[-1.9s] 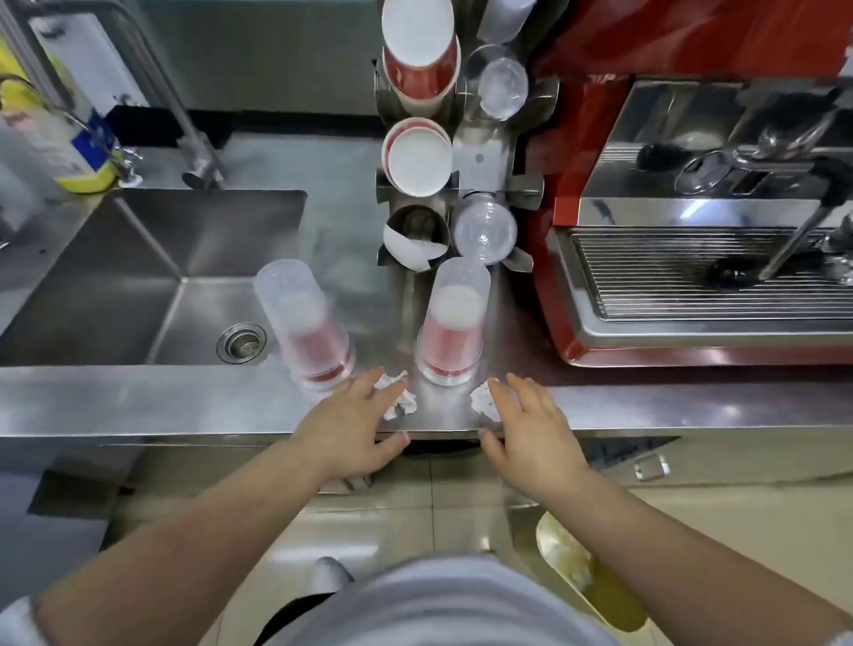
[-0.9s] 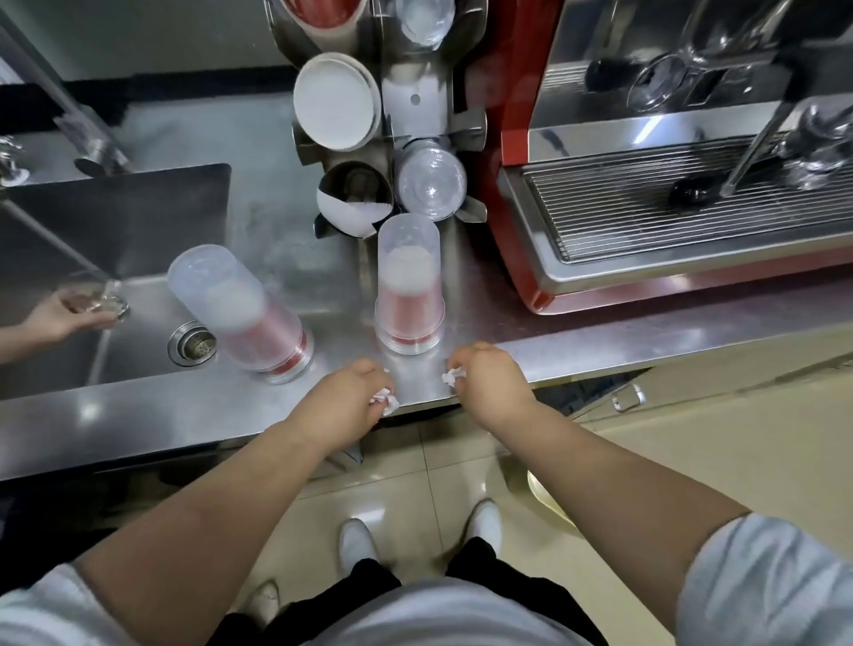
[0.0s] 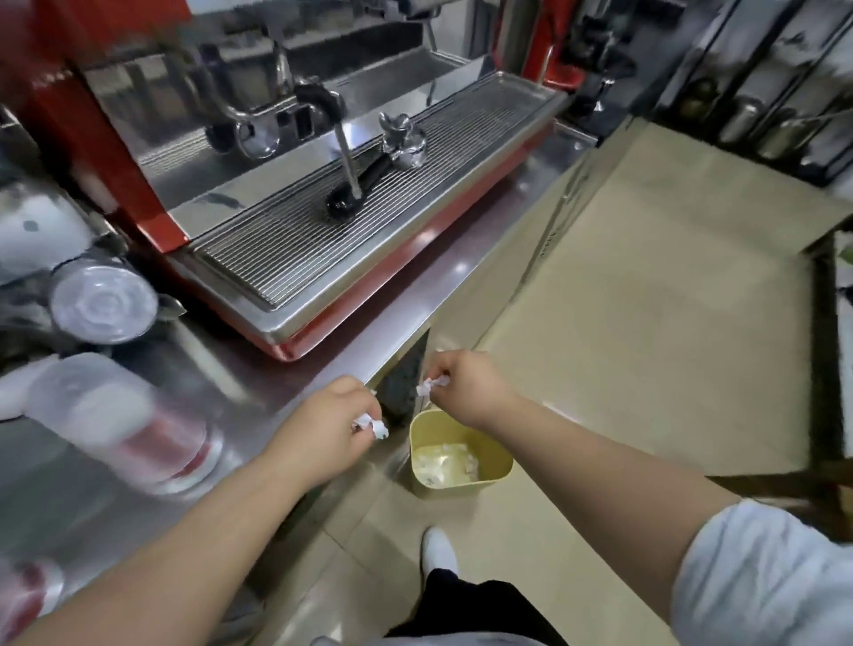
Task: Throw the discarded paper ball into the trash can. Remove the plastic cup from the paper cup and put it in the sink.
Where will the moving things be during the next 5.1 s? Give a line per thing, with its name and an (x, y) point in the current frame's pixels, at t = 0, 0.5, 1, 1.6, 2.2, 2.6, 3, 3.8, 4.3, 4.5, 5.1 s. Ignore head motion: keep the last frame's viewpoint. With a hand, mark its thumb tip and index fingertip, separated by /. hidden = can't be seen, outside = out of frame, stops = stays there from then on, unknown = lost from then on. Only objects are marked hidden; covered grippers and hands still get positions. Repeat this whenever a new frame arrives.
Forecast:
crumpled white paper ball: (372, 426) (461, 397) (450, 445) (442, 464) (446, 461) (434, 446) (434, 446) hidden hidden hidden hidden
crumpled white paper ball: (432, 385) (517, 382) (494, 425) (472, 451) (468, 450) (464, 449) (464, 449) hidden hidden hidden hidden
left hand: (365, 431)/(374, 427) (461, 399)/(463, 395) (447, 444)/(452, 443) (440, 462)/(443, 462) (448, 462)/(446, 457) (445, 466)/(443, 462) (448, 464)/(445, 460) (451, 426)/(450, 418) (363, 442)/(361, 424) (279, 493)/(287, 458) (114, 586)/(105, 544)
right hand: (437, 385)/(429, 385) (513, 388)/(507, 388) (494, 435)/(487, 435) (473, 464)/(469, 463) (467, 454)/(463, 451) (463, 460)/(462, 452) (471, 459)/(470, 461) (473, 403)/(471, 399) (410, 391)/(407, 386) (340, 419)/(324, 415) (135, 464)/(123, 464)

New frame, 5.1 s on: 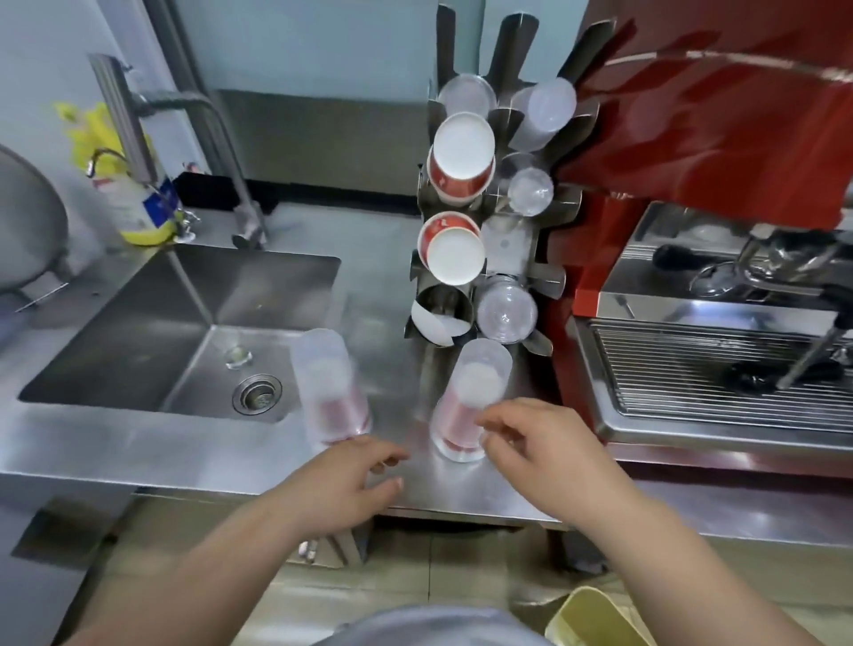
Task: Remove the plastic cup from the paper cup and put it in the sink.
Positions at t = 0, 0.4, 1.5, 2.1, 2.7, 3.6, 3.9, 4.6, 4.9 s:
tall frosted plastic cup: (471, 397) (471, 397) (478, 393) (487, 369) (484, 351) (252, 474) (207, 450) (173, 443) (172, 440)
left hand: (400, 479)/(410, 449) (444, 435)/(428, 383) (452, 430)/(452, 380) (456, 415)/(459, 360) (451, 416)/(445, 346) (258, 529)/(241, 449) (219, 493)/(196, 428) (178, 481)/(167, 429) (177, 479)/(164, 425)
right hand: (485, 437)/(476, 428) (477, 374)/(476, 328) (472, 378)/(477, 319) (481, 363)/(487, 299) (475, 345)/(496, 247) (216, 489)/(214, 402) (166, 462)/(159, 386) (143, 450)/(135, 389) (144, 442)/(140, 382)

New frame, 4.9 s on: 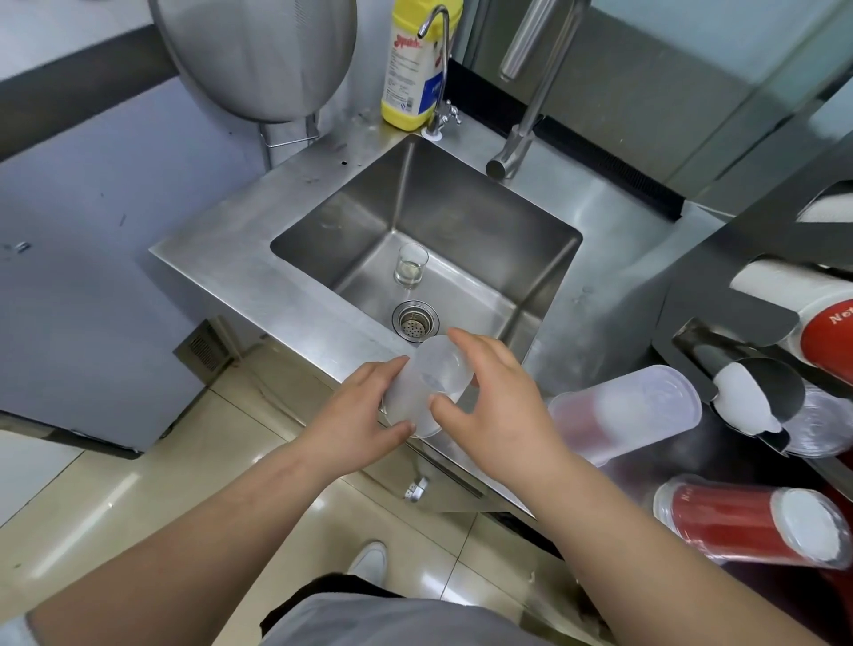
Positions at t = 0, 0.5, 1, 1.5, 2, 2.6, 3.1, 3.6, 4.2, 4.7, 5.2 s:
tall frosted plastic cup: (622, 414) (622, 414) (622, 414) (622, 414) (622, 414) (622, 414) (624, 436) (627, 437) (663, 427) (750, 412) (756, 338)
left hand: (412, 421)/(409, 356) (411, 410)/(420, 344) (407, 378)/(421, 334) (545, 328)/(553, 298) (628, 421)/(656, 330) (570, 468)/(580, 407) (571, 470)/(592, 407) (570, 466)/(596, 402) (585, 461)/(615, 392) (631, 437)/(662, 357) (621, 394)/(644, 288)
right hand: (434, 393)/(445, 322) (445, 380)/(453, 311) (470, 373)/(462, 315) (632, 355)/(617, 315) (697, 455)/(716, 441) (643, 445)/(692, 370) (648, 444)/(681, 388) (654, 447)/(688, 388) (698, 442)/(739, 375) (824, 439)/outside (832, 359)/outside

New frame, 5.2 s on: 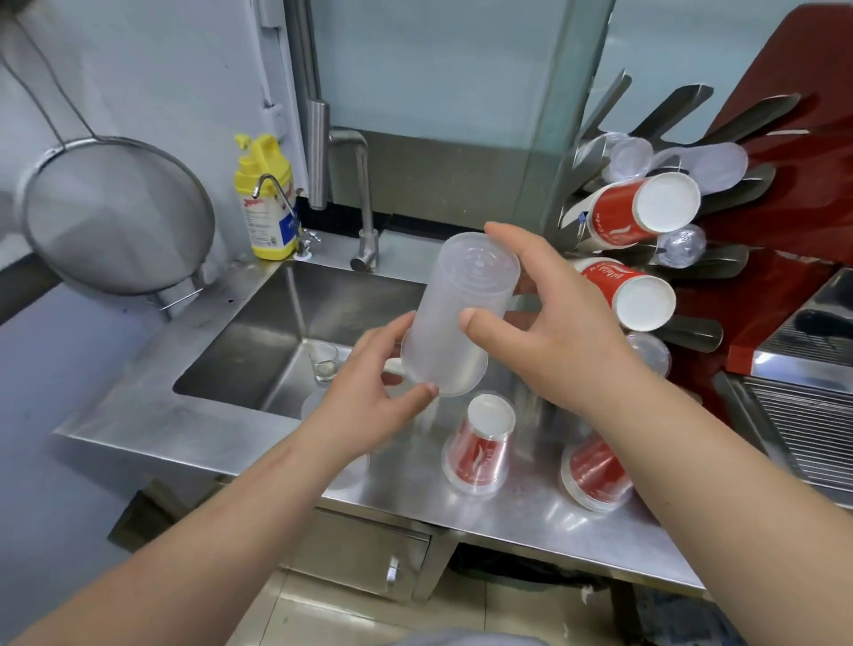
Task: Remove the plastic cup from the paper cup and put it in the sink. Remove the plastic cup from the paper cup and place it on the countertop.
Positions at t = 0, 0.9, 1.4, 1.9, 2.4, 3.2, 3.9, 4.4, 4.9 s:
tall frosted plastic cup: (458, 314) (321, 354) (319, 382) (317, 416) (321, 439) (323, 442) (329, 438) stops
left hand: (431, 386)/(418, 310) (322, 416)/(299, 348) (320, 437)/(301, 377) (317, 466)/(306, 410) (320, 481)/(317, 432) (320, 481)/(317, 434) (280, 408)/(290, 387) (446, 395)/(458, 366) (470, 455)/(478, 416)
right hand: (464, 310)/(484, 219) (318, 359)/(325, 275) (315, 384)/(319, 309) (314, 412)/(314, 343) (318, 440)/(320, 373) (321, 443)/(320, 380) (353, 395)/(341, 360) (485, 400)/(471, 367) (487, 447)/(485, 392)

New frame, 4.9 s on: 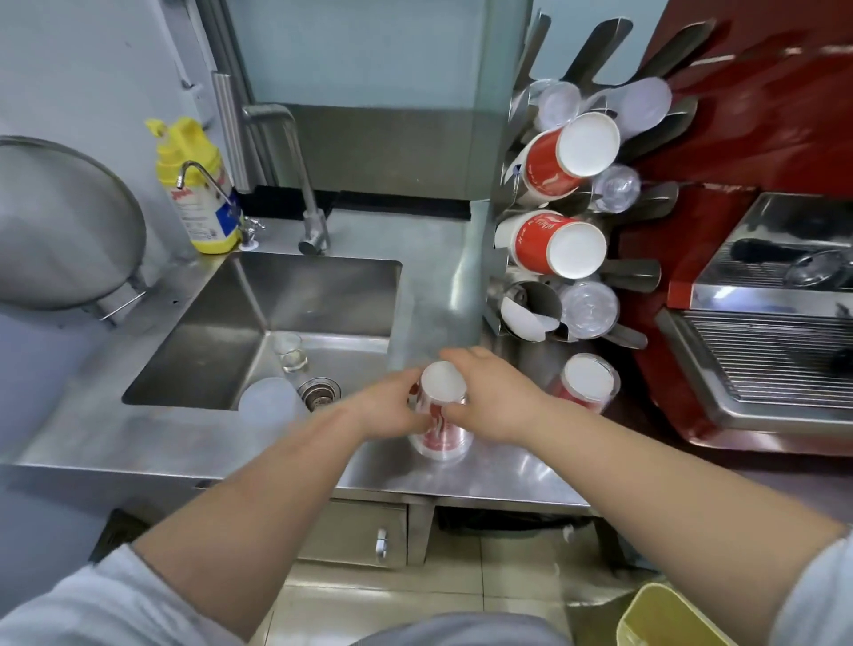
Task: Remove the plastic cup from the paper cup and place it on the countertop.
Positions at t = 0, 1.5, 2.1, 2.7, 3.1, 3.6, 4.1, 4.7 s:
clear plastic cup: (441, 409) (455, 336) (523, 402) (495, 451) (481, 439) (496, 441) (502, 449) (502, 449)
left hand: (429, 422)/(435, 383) (450, 381)/(428, 324) (503, 462)/(484, 389) (478, 493)/(481, 434) (466, 476)/(475, 426) (474, 478)/(479, 430) (482, 448)/(488, 417) (581, 378)/(581, 354)
right hand: (441, 412)/(437, 358) (455, 333)/(466, 261) (530, 415)/(538, 336) (504, 463)/(504, 393) (488, 447)/(492, 384) (506, 452)/(507, 384) (536, 436)/(522, 408) (633, 400)/(647, 396)

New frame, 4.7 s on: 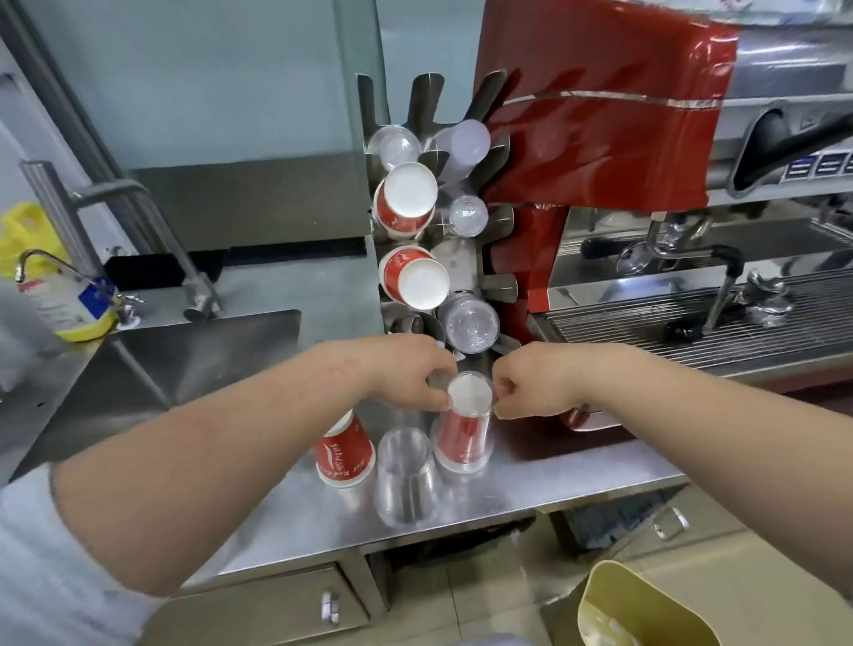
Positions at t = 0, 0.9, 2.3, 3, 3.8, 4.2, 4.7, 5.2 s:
clear plastic cup: (465, 422) (469, 417) (434, 374) (405, 428) (411, 471) (414, 472) (403, 470) (395, 473)
left hand: (450, 400)/(453, 375) (484, 415)/(478, 373) (445, 390)/(429, 298) (413, 438)/(399, 358) (417, 479)/(401, 410) (420, 484)/(406, 414) (408, 478)/(390, 410) (371, 440)/(370, 385)
right hand: (496, 410)/(511, 402) (475, 457)/(480, 421) (465, 410)/(462, 373) (438, 461)/(423, 429) (437, 500)/(431, 471) (429, 493)/(428, 468) (416, 484)/(418, 462) (425, 440)/(418, 430)

